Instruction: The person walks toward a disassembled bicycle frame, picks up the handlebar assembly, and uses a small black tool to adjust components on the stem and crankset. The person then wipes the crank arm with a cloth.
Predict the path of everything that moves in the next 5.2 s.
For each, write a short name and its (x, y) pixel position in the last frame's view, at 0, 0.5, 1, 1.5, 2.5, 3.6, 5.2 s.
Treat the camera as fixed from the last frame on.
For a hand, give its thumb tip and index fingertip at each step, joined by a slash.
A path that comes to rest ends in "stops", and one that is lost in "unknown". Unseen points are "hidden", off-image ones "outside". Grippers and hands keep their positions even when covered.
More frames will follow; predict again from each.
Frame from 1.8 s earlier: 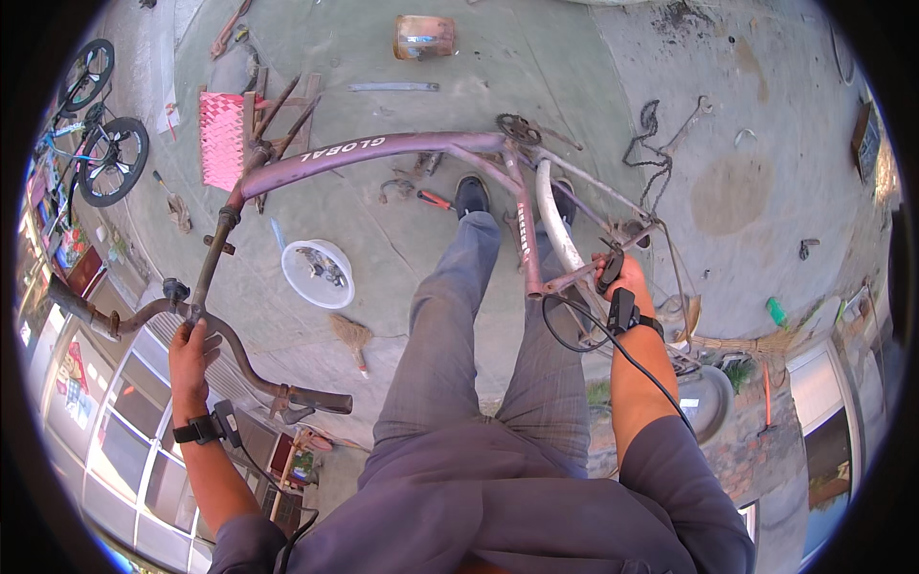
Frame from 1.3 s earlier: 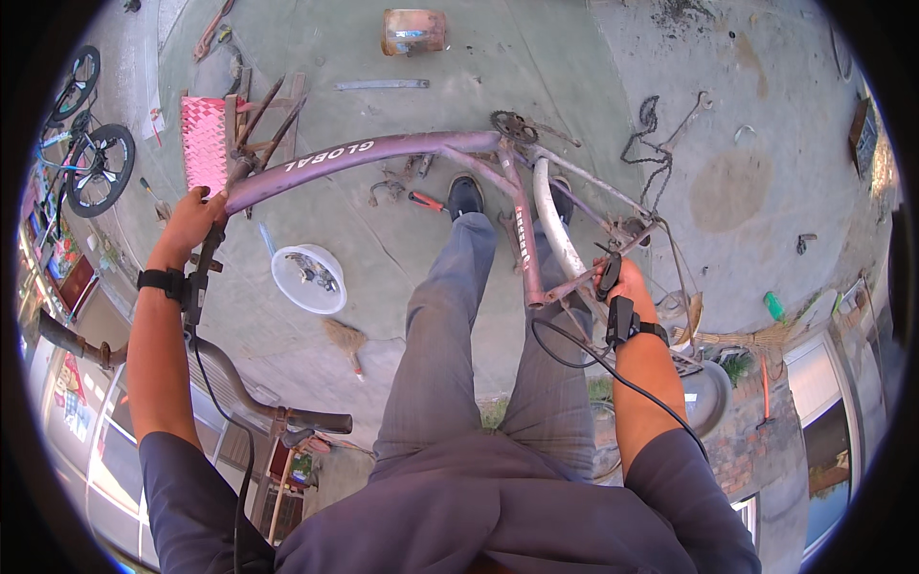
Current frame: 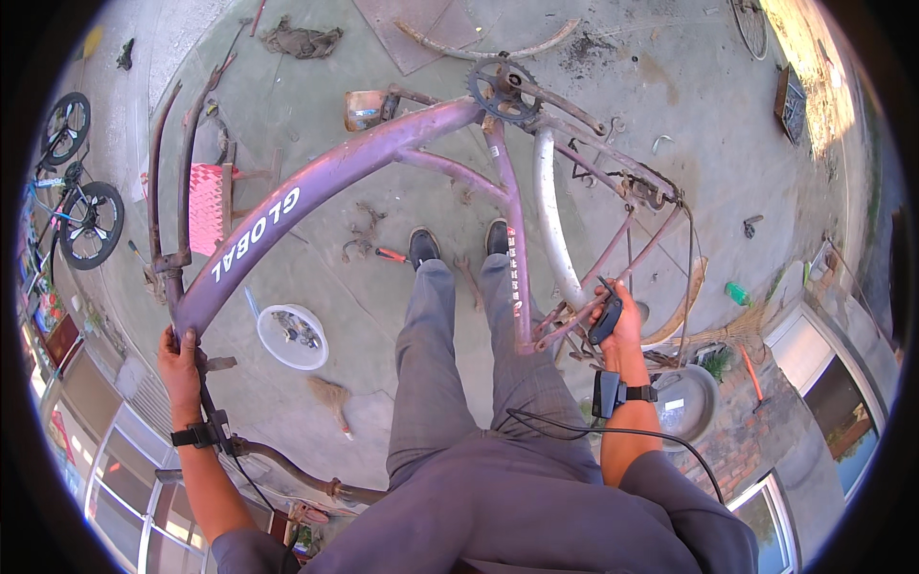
purple bicycle frame with handlebar and fork: (382, 146) (331, 98) (271, 68) (258, 97) (224, 167) (158, 209) (407, 259)
black bicycle pedal: (606, 319) (669, 313) (699, 310) (741, 263) (774, 197) (747, 78) hidden
left hand: (188, 329)/(185, 323) (137, 371)/(146, 358) (124, 374)/(134, 367) (124, 370)/(119, 364) (169, 444)/(157, 438) (186, 458)/(176, 457) (183, 510)/(175, 498)
right hand: (621, 282)/(607, 281) (691, 267)/(679, 259) (723, 262)/(709, 254) (761, 219)/(750, 218) (783, 155)/(773, 157) (753, 35)/(738, 36) (678, 75)/(661, 80)

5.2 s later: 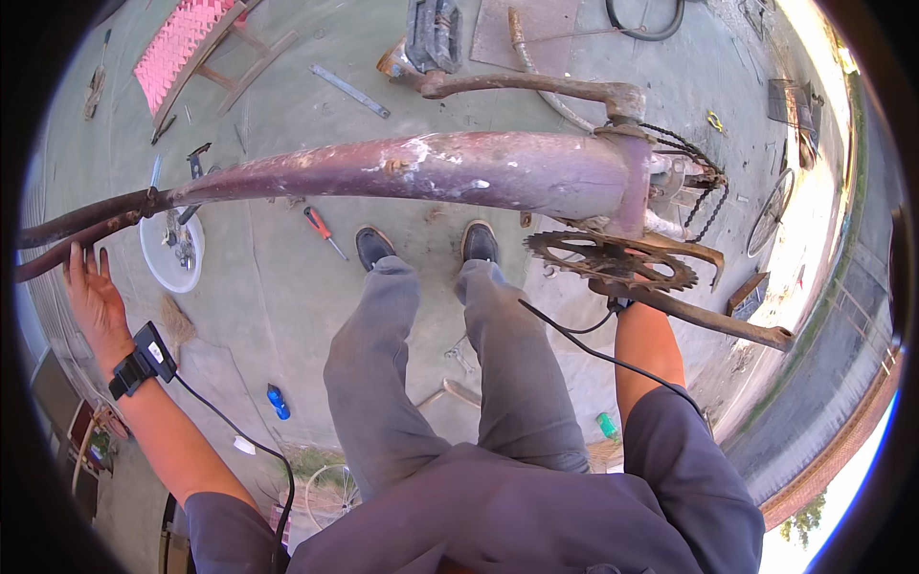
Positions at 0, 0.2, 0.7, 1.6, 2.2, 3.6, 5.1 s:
purple bicycle frame with handlebar and fork: (474, 169) (472, 184) (438, 211) (455, 199) (409, 214) (441, 219) (457, 211)
black bicycle pedal: hidden hidden (628, 291) (644, 398) (658, 382) (644, 405) (667, 408)
left hand: (78, 251)/(74, 240) (35, 262)/(36, 243) (41, 276)/(48, 264) (34, 257)/(45, 258) (42, 316)/(60, 321) (109, 357)/(131, 354) (447, 248)/(436, 236)
right hand: (638, 204)/(625, 203) (637, 214)/(625, 213) (644, 255)/(629, 251) (674, 329)/(648, 310) (676, 313)/(656, 299) (644, 353)/(632, 301) (667, 363)/(656, 345)

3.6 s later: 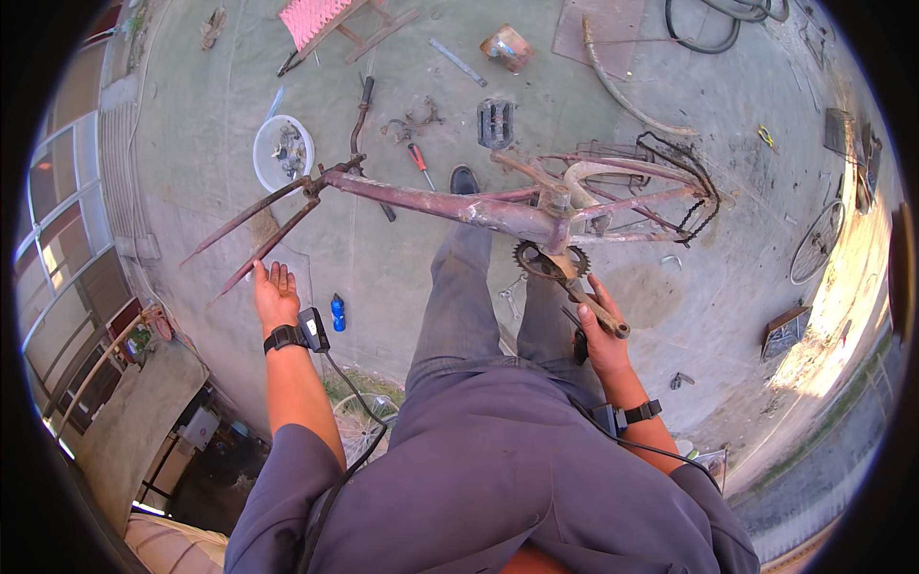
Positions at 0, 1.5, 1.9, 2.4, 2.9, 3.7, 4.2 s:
black bicycle pedal: (580, 343) (623, 369) (625, 366) (622, 362) (599, 359) (531, 336) (517, 329)
left hand: (255, 261)/(267, 261) (476, 230)/(475, 221) (495, 228)/(494, 221) (491, 245)/(490, 238) (464, 275)/(465, 270) (524, 358)/(527, 349) (513, 337)/(520, 343)
right hand: (581, 308)/(592, 278) (627, 334)/(628, 321) (632, 332)/(629, 320) (626, 326)/(626, 314) (597, 323)/(593, 316) (535, 309)/(528, 303) (526, 310)/(523, 297)

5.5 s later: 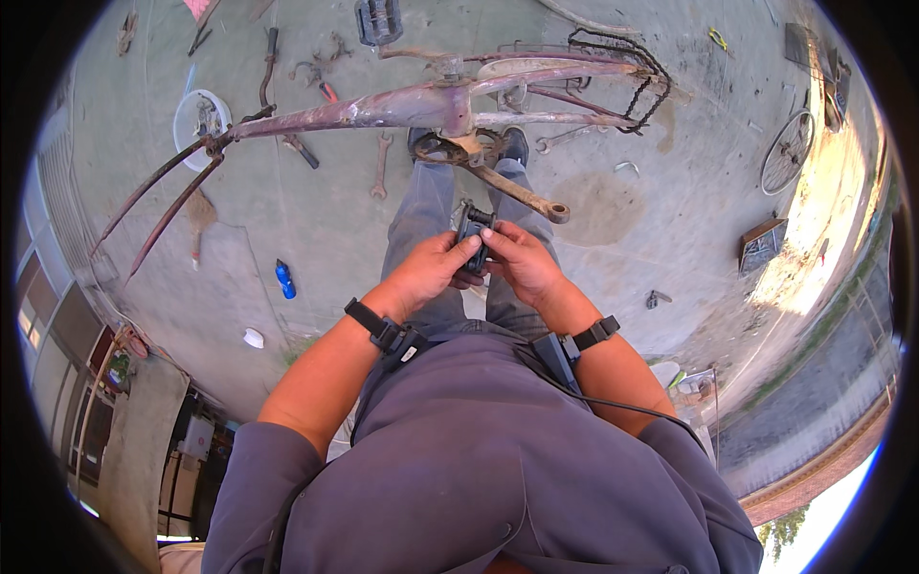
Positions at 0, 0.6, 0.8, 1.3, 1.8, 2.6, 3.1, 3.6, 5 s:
black bicycle pedal: (474, 240) (503, 235) (515, 238) (528, 235) (523, 239) (504, 234) (494, 234) (487, 235) (468, 237)
left hand: (475, 236)/(480, 250) (499, 243)/(490, 259) (503, 243)/(493, 256) (520, 239)/(511, 252) (516, 238)/(508, 248) (495, 239)/(491, 251) (484, 241)/(480, 253) (476, 243)/(473, 254) (467, 241)/(465, 236)
right hand: (486, 229)/(477, 232) (523, 225)/(510, 222) (535, 222)/(523, 220) (543, 224)/(528, 221) (539, 225)/(525, 220) (518, 226)/(508, 219) (506, 225)/(495, 222) (497, 228)/(488, 227) (477, 229)/(469, 230)

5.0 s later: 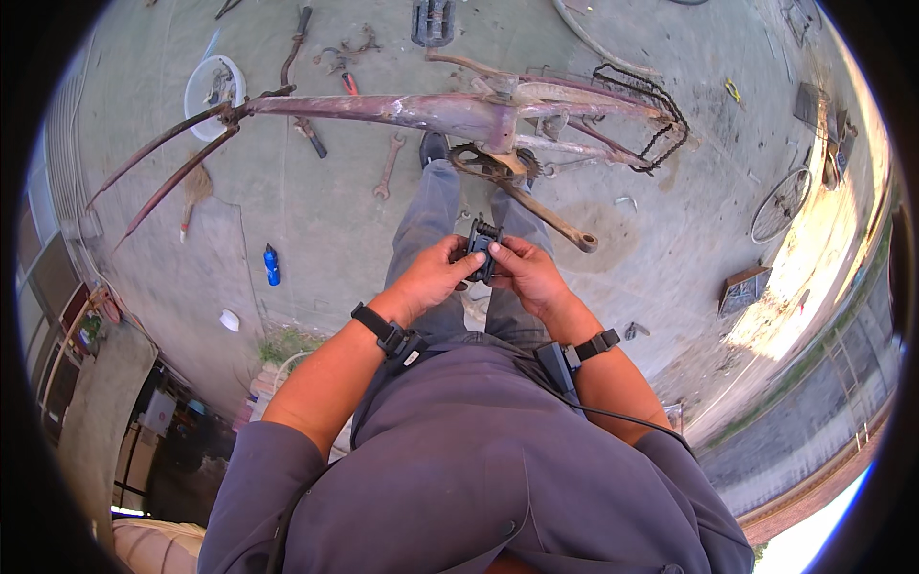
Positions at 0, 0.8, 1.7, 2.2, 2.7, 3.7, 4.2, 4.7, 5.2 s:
black bicycle pedal: (482, 251) (418, 227) (398, 226) (495, 248) (615, 254) (596, 307) (648, 321) (757, 325) (822, 293)
left hand: (483, 255)/(477, 250) (419, 234)/(420, 235) (396, 236)/(397, 233) (449, 255)/(443, 241) (485, 267)/(474, 256) (598, 310)/(605, 268) (658, 326)/(664, 274) (755, 340)/(756, 319) (810, 287)/(811, 269)
right hand: (493, 245)/(483, 244) (449, 241)/(455, 227) (445, 238)/(453, 228) (507, 241)/(507, 238) (618, 253)/(617, 254) (600, 309)/(589, 289) (662, 323)/(654, 296) (756, 329)/(761, 312) (822, 298)/(824, 285)

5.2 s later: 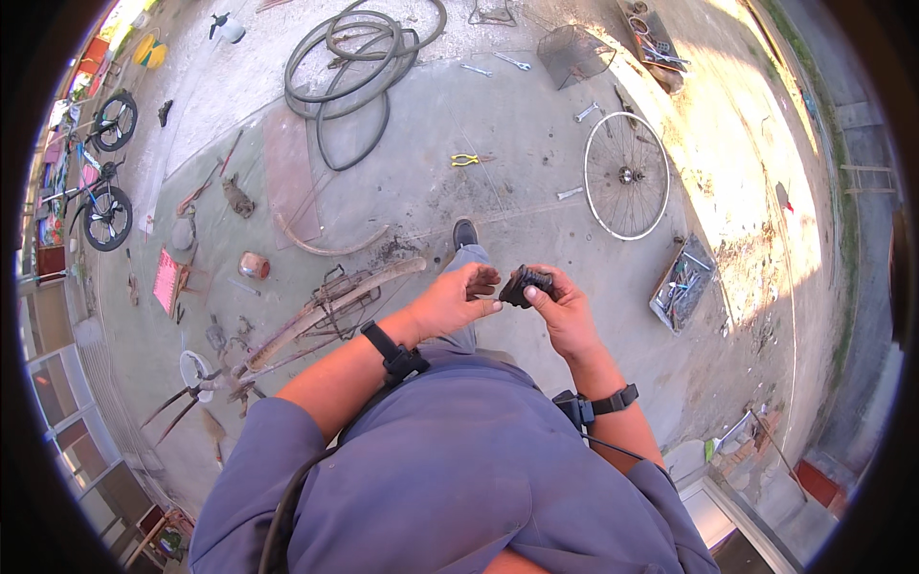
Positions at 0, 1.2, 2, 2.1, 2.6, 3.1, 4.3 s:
black bicycle pedal: (526, 286) (556, 34) outside outside (273, 8) (178, 88) (217, 167)
left hand: (493, 303)/(494, 278) (422, 222)/(414, 232) (297, 169)/(299, 182) (290, 161)/(293, 174) (259, 156)/(266, 169) (189, 183)/(199, 191) (251, 154)/(262, 156)
right hand: (528, 291)/(527, 269) (553, 29)/(549, 28) outside outside (270, 4)/(267, 13) (173, 87)/(179, 89) (215, 165)/(218, 168)

